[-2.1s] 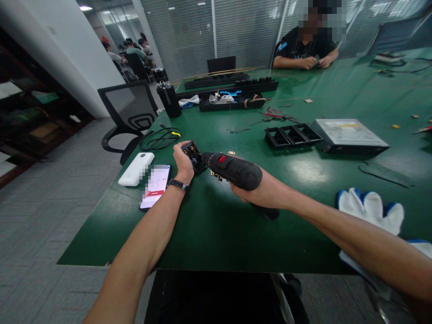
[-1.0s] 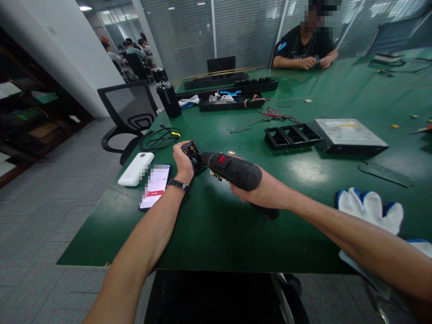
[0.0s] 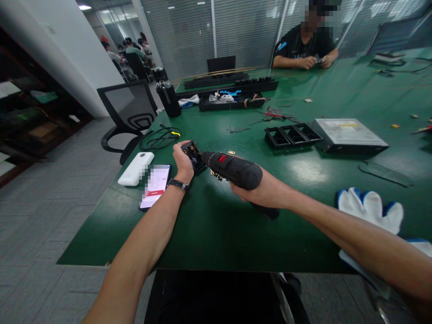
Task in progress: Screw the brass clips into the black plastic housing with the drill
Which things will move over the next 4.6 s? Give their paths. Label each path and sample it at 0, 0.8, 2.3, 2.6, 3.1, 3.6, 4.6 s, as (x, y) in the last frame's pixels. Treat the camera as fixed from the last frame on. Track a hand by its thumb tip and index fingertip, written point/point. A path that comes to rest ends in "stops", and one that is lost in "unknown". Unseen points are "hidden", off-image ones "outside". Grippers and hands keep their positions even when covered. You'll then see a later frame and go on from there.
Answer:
right hand: (233, 188)/(217, 167) (232, 188)/(217, 162) (233, 188)/(218, 164) (232, 187)/(217, 166) (232, 190)/(218, 168) (232, 192)/(222, 175) (232, 184)/(224, 170)

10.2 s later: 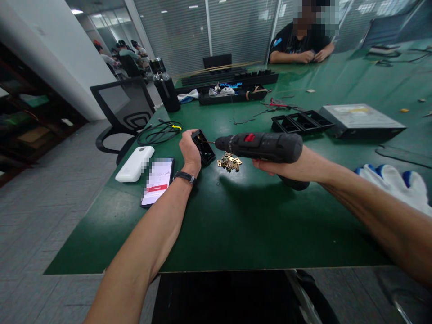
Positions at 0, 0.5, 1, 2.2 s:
black cordless drill: (269, 148) (268, 149) (253, 174) (246, 190)
right hand: (255, 169)/(241, 153) (255, 166)/(238, 147) (254, 187)/(234, 151) (269, 201)/(232, 167)

